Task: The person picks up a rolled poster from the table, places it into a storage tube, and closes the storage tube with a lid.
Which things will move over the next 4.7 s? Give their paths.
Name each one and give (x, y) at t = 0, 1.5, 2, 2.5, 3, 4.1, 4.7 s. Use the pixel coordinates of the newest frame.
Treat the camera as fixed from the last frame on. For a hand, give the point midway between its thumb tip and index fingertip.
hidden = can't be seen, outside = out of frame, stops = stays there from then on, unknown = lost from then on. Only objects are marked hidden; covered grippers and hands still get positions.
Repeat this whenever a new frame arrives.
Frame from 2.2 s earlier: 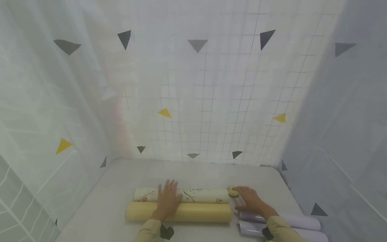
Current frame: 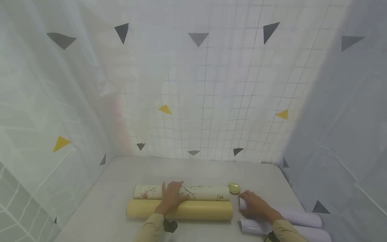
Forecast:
rolled white poster: (280, 214) (269, 201) (270, 201) (269, 202) (269, 203) (267, 203) (263, 198)
right hand: (244, 205) (238, 191) (238, 190) (234, 193) (234, 191) (233, 191) (229, 191)

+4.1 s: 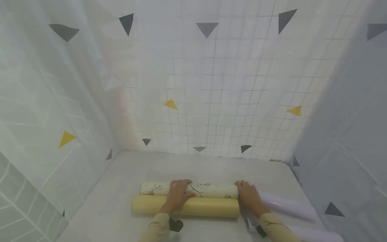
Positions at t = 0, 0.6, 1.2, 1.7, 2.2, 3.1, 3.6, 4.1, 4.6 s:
rolled white poster: (276, 204) (272, 198) (270, 197) (271, 190) (269, 187) (262, 189) (252, 185) stops
right hand: (240, 190) (236, 190) (238, 189) (239, 183) (238, 182) (237, 184) (255, 183) (256, 184) (250, 185)

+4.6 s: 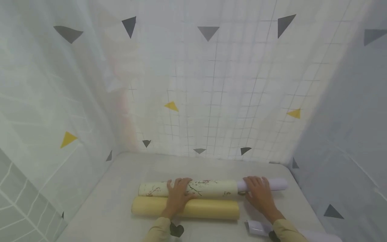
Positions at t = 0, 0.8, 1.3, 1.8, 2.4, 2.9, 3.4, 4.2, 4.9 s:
rolled white poster: (250, 185) (250, 183) (260, 184) (261, 187) (260, 190) (258, 189) (256, 187) (245, 188) (242, 188)
right hand: (250, 186) (244, 185) (242, 187) (242, 187) (248, 188) (248, 188) (242, 186) (251, 185) (245, 188)

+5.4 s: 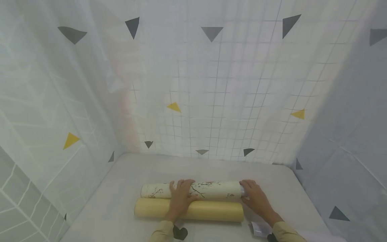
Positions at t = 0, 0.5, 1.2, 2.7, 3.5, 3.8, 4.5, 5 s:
right hand: (244, 191) (242, 192) (240, 192) (244, 190) (252, 196) (251, 194) (250, 191) (249, 192)

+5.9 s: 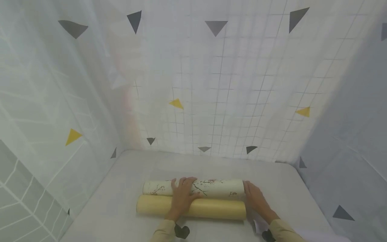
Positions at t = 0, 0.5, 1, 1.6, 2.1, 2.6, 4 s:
right hand: (247, 184) (247, 183) (243, 180) (241, 179) (239, 178) stops

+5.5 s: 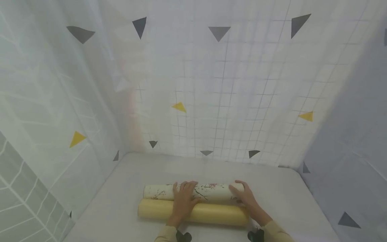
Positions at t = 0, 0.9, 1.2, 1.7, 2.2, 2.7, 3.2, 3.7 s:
left hand: (204, 190) (204, 191) (204, 191) (203, 190) (203, 191) (203, 194) (210, 204) (213, 210)
right hand: (237, 183) (236, 192) (234, 192) (226, 197) (217, 208) (218, 210) (218, 210) (225, 206)

